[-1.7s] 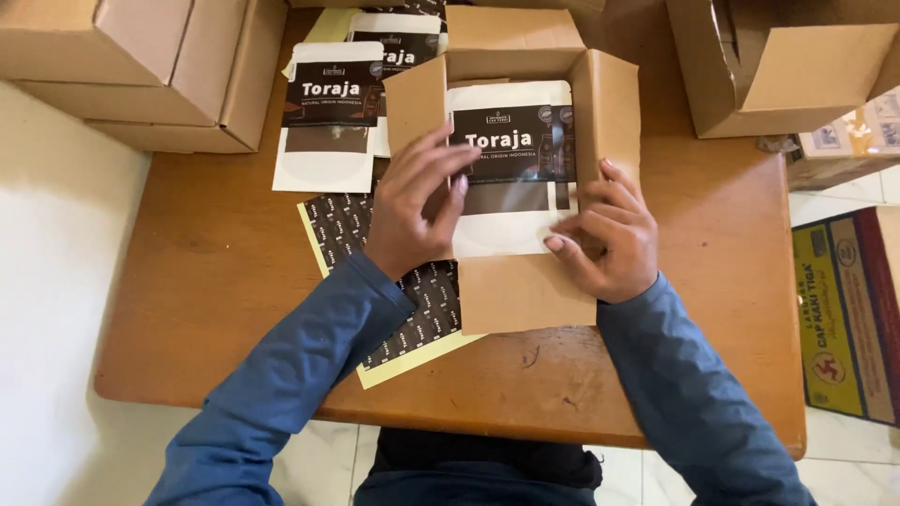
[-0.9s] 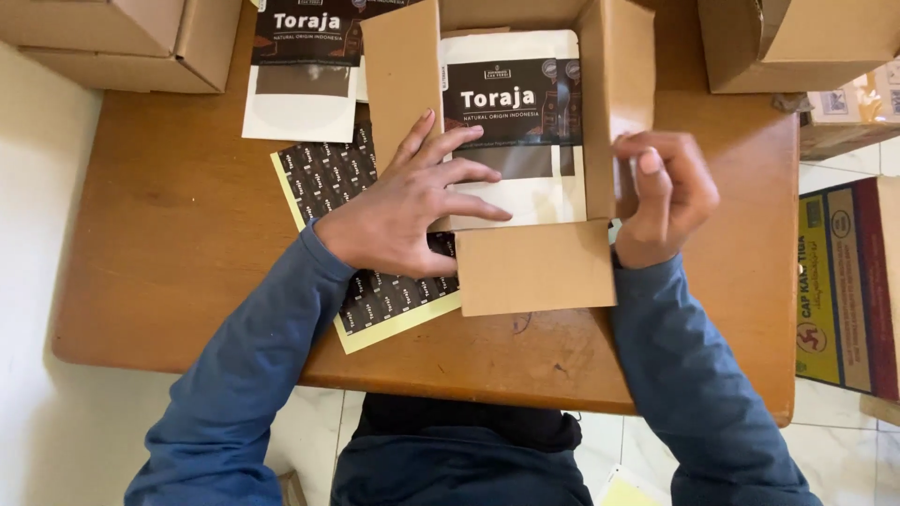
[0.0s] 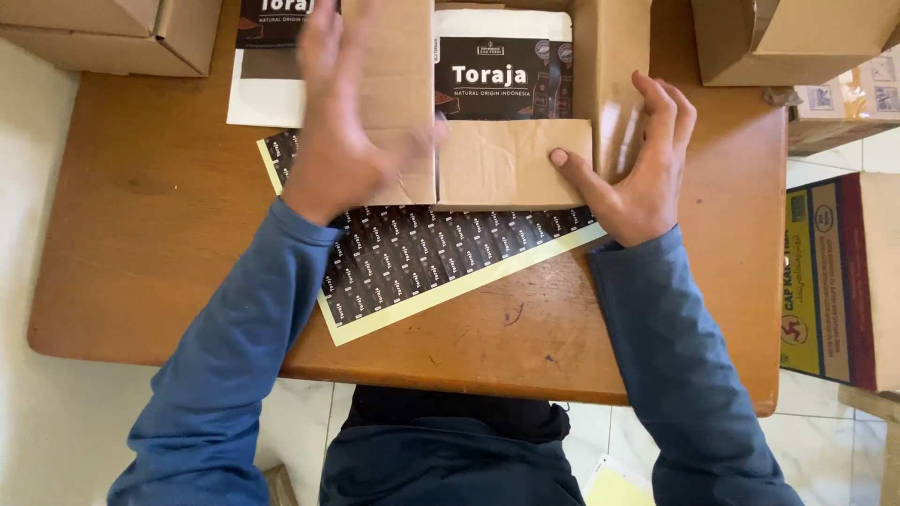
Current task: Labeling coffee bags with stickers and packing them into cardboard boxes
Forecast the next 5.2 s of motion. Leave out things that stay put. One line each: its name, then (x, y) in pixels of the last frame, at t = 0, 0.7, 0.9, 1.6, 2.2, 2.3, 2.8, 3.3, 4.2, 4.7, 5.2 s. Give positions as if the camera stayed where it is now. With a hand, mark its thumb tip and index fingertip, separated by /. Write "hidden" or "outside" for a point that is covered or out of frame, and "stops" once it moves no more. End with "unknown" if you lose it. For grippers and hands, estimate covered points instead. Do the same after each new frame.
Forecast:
small brown cardboard box with Toraja coffee bags: (509, 96) (526, 99) (517, 100) (519, 93) (520, 92) (518, 93) (510, 101) (509, 102) (527, 124) (529, 128) (525, 113)
left hand: (445, 125)/outside (450, 163)/(453, 71) (504, 189)/(505, 104) (511, 195)/(515, 129) (514, 166)/(508, 137) (540, 152)/(521, 120) (574, 159)/(561, 135) (566, 237)/(576, 115) (582, 240)/(587, 156) (582, 240)/(600, 167) (566, 190)/(592, 149)
right hand: (557, 151)/(634, 77) (576, 140)/(633, 89) (606, 129)/(644, 93) (757, 103)/(740, 73) (702, 114)/(647, 75) (690, 117)/(644, 91) (674, 142)/(629, 97) (665, 151)/(648, 62) (648, 176)/(676, 123) (622, 136)/(672, 103) (602, 136)/(572, 107)

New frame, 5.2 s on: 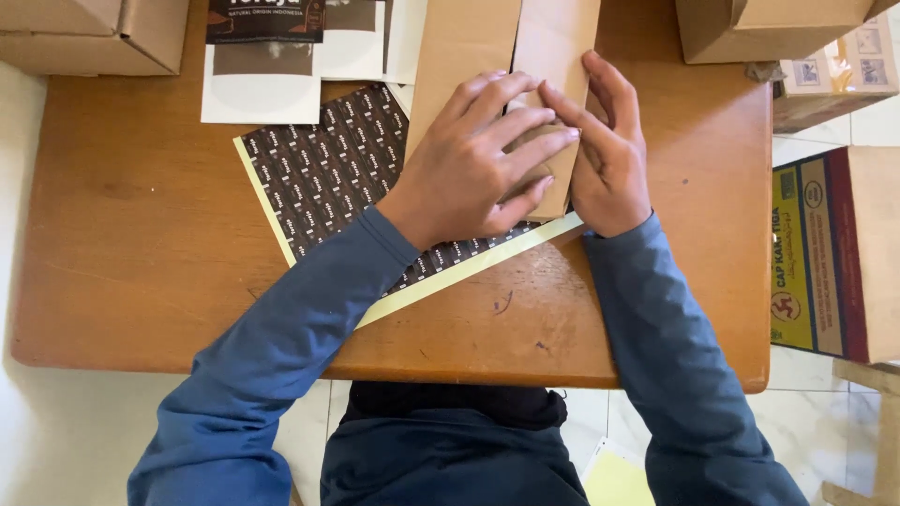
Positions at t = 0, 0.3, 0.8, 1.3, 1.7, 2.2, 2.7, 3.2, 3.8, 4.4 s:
small brown cardboard box with Toraja coffee bags: (499, 98) (498, 97) (495, 92) (495, 96) (502, 99) (488, 151) (500, 186) stops
left hand: (545, 175)/(568, 133) (543, 175)/(567, 131) (550, 150)/(538, 49) (501, 106)/(446, 6) (467, 94)/outside (397, 39)/(368, 5) (443, 66)/outside (442, 82)/outside (426, 54)/outside (463, 90)/outside
right hand: (580, 119)/(547, 91) (579, 116)/(558, 82) (536, 139)/(574, 64) (552, 132)/(574, 68) (563, 134)/(594, 61) (569, 173)/(570, 92) (526, 131)/(524, 73) (480, 148)/(490, 96) (497, 159)/(489, 100) (503, 140)/(538, 51)

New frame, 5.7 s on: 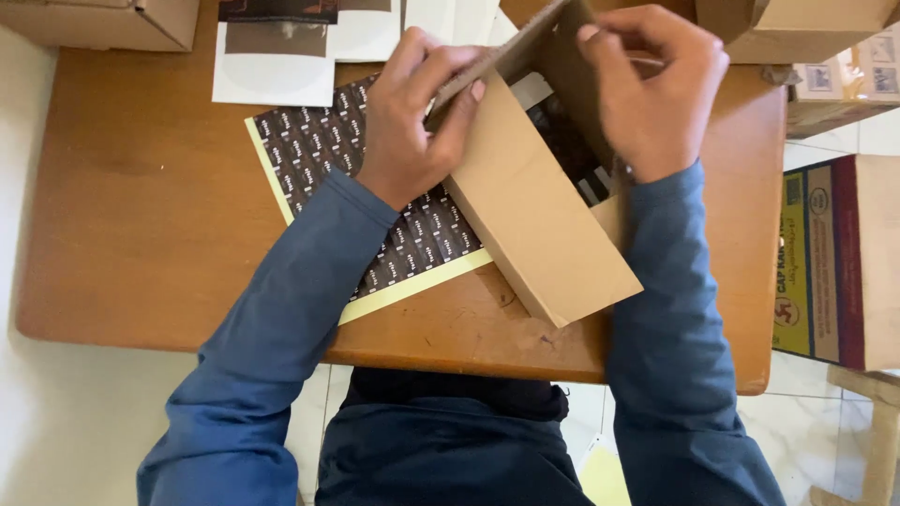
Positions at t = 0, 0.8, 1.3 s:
left hand: (478, 82)/(483, 56) (506, 142)/(503, 123) (503, 161)/(550, 112)
right hand: (591, 26)/(591, 25) (609, 31)/(592, 20) (604, 29)/(583, 37)

